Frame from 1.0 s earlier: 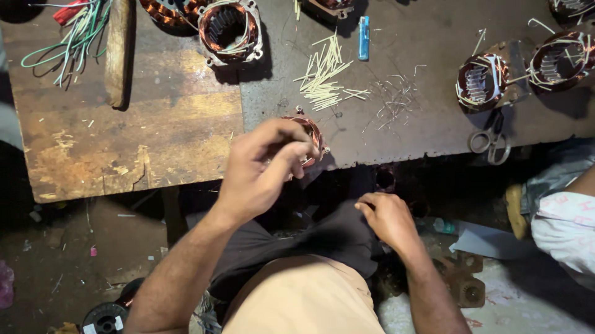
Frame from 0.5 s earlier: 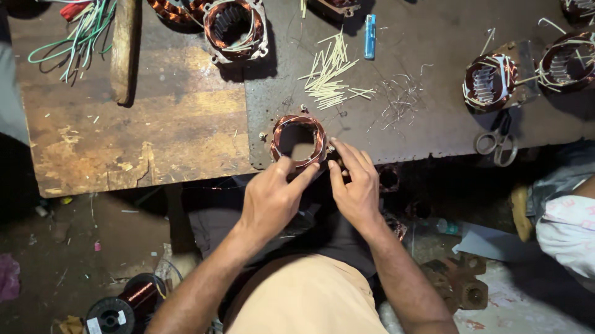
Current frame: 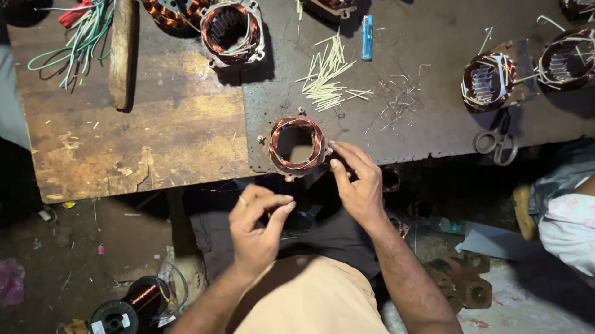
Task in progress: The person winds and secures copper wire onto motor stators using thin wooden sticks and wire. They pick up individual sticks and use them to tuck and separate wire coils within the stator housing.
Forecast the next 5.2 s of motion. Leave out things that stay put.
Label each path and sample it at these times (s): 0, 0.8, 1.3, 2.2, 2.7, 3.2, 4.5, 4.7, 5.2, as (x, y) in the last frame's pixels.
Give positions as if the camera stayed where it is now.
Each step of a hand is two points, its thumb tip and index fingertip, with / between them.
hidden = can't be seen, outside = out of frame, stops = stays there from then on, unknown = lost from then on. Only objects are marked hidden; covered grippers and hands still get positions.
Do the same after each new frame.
left hand: (290, 203)/(285, 191) (309, 187)/(309, 179) (307, 186)/(305, 176) (316, 204)/(322, 214) (294, 173)/(296, 142) (304, 178)/(313, 165) (250, 185)/(245, 171) (274, 199)/(277, 195) (304, 191)/(303, 180)
right hand: (335, 161)/(333, 142) (320, 180)/(320, 168) (321, 181)/(322, 171) (328, 190)/(322, 183) (343, 198)/(339, 198) (351, 214)/(349, 212) (302, 193)/(301, 180) (304, 189)/(302, 186) (325, 192)/(322, 190)

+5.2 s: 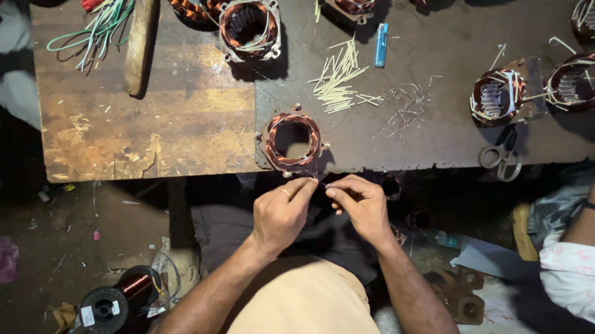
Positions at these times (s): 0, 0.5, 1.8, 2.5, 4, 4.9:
copper-wound motor stator: (292, 141) (292, 141) (292, 141) (292, 141) (292, 141) (292, 156)
blue lighter: (381, 45) (381, 45) (381, 45) (381, 45) (381, 30) (360, 203)
left hand: (311, 188)/(311, 178) (311, 191)/(313, 180) (297, 175)/(313, 146) (294, 139)/(297, 131) (241, 165)/(246, 163) (305, 140)/(298, 116)
right hand: (330, 191)/(328, 190) (332, 196)/(331, 188) (356, 209)/(352, 206) (342, 210)/(341, 208) (375, 41)/(388, 34) (372, 187)/(351, 204)

